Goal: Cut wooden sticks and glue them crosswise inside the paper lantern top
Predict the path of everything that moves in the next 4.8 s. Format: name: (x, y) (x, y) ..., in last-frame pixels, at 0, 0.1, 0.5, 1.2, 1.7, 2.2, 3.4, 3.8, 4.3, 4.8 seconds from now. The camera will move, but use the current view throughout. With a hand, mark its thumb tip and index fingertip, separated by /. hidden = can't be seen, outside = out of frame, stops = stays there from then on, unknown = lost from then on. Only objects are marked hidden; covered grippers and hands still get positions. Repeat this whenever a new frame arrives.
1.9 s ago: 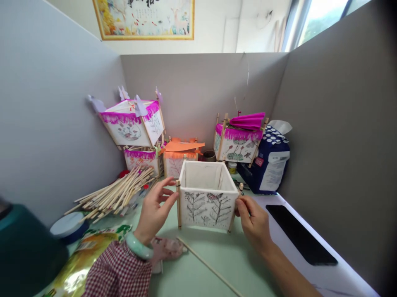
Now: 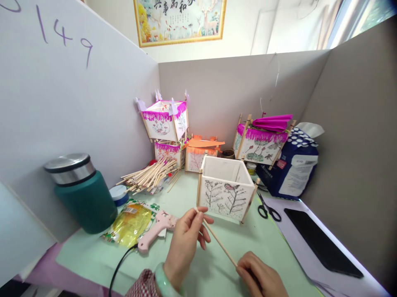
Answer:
thin wooden stick: (218, 240) (218, 239) (222, 225) (229, 158) (230, 170) (230, 171) (230, 167) (226, 157) (255, 230) (247, 224)
green and black pruning shears: hidden hidden hidden hidden hidden hidden hidden hidden (253, 179) (266, 190)
left hand: (205, 211)/(210, 212) (204, 208)/(210, 207) (228, 205)/(235, 199) (200, 144)/(200, 147) (201, 153)/(203, 152) (207, 158)/(208, 154) (198, 147)/(199, 145) (239, 144)/(244, 147) (273, 226)/(278, 236) unknown

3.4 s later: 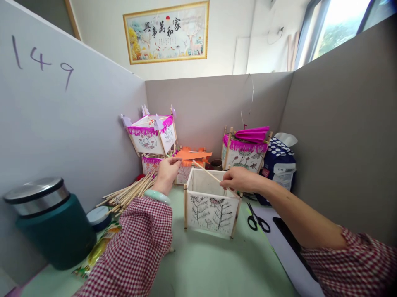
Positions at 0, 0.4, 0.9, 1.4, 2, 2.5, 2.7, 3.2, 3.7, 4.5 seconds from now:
thin wooden stick: (216, 179) (212, 173) (248, 244) (237, 239) (225, 234) (235, 255) (223, 246) (201, 229) (185, 216) (195, 211)
green and black pruning shears: hidden hidden (240, 189) (250, 201) (275, 230) (271, 239) (259, 225) (268, 223) (249, 218) (277, 226)
left hand: (181, 162)/(183, 160) (213, 162)/(220, 164) (253, 243)/(260, 253) unknown
right hand: (222, 184)/(229, 190) (222, 198)/(228, 213) (238, 197)/(241, 196) unknown

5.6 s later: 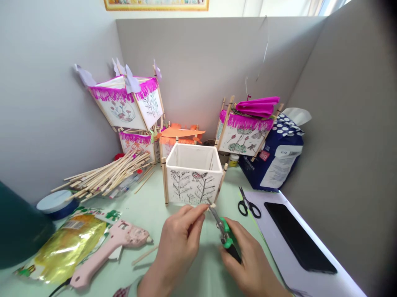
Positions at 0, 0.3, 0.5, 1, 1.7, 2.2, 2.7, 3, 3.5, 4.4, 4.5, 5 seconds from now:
thin wooden stick: (175, 234) (167, 242) (154, 245) (155, 235) (159, 238) (161, 236) (159, 237) (161, 233) (161, 236) (158, 236) (157, 237) (157, 243)
left hand: (203, 216)/(211, 207) (202, 217)/(213, 206) (199, 217)/(210, 205) (197, 214)/(209, 207) (205, 214)/(215, 211) (200, 214)/(207, 215) (205, 210)/(205, 225) (205, 207)/(206, 218) (204, 207)/(208, 210) (202, 208)/(204, 210) (202, 208)/(204, 214) (204, 209)/(202, 231)
right hand: (223, 247)/(217, 221) (222, 250)/(213, 225) (221, 248)/(211, 231) (218, 240)/(208, 224) (222, 245)/(215, 235) (223, 240)/(214, 233) (224, 245)/(213, 233) (222, 242)/(217, 239) (222, 240)/(211, 229) (218, 240)/(211, 234) (219, 242)/(209, 231) (220, 248)/(209, 231)

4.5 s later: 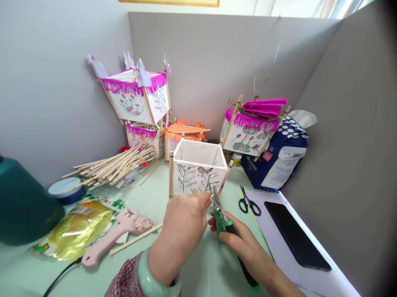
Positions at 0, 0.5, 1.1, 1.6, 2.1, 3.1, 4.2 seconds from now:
thin wooden stick: (163, 224) (164, 229) (165, 231) (173, 227) (168, 231) (162, 230) (165, 230)
left hand: (207, 201)/(208, 206) (209, 201)/(206, 221) (209, 201)/(213, 215) (209, 200)/(209, 221) (211, 202)/(217, 211) (209, 200)/(211, 203) (209, 202)/(210, 207)
right hand: (222, 232)/(212, 222) (223, 238)/(212, 223) (222, 235)/(212, 215) (226, 234)/(217, 212) (222, 236)/(213, 211) (224, 239)/(214, 223) (224, 240)/(211, 220)

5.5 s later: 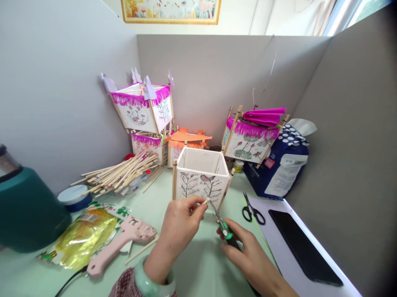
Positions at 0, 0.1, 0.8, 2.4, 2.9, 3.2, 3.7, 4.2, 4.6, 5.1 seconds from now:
thin wooden stick: (167, 232) (167, 232) (167, 229) (184, 240) (178, 232) (175, 227) (170, 219) (186, 220) (207, 156) (206, 149)
green and black pruning shears: (227, 233) (226, 234) (226, 233) hidden hidden (236, 264) (237, 249) (224, 257) stops
left hand: (206, 204)/(208, 205) (205, 204)/(208, 205) (206, 204)/(208, 208) (246, 240)/(245, 224) unknown
right hand: (226, 245)/(215, 222) (225, 244)/(214, 222) (225, 244)/(215, 233) unknown

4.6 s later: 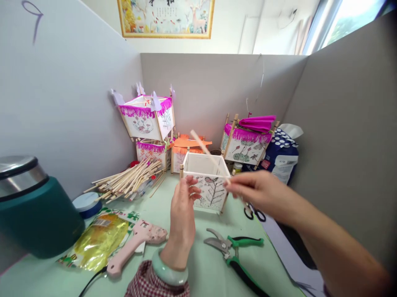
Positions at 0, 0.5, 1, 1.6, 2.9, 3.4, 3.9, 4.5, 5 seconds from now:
thin wooden stick: (212, 160) (209, 154) (209, 164) (210, 163) (210, 164) (211, 162) (211, 205) (191, 235) (181, 231)
green and black pruning shears: (233, 252) (233, 252) (233, 252) (233, 252) (233, 252) (233, 252) (233, 252) (235, 252) (237, 233)
left hand: (184, 179)/(194, 178) (210, 202)/(209, 202) (209, 203)/(209, 203) (209, 204)/(210, 203) (209, 204)/(209, 203) (210, 202)/(211, 202) (231, 220)/(242, 219) (223, 214)/(227, 211) (209, 202)/(210, 207)
right hand: (225, 186)/(227, 197) (212, 163)/(218, 168) (211, 169)/(217, 172) (214, 169)/(219, 171) (214, 169)/(220, 171) (215, 166)/(221, 169) (216, 210)/(220, 220) (250, 282)/(234, 238) (238, 246)/(224, 223)

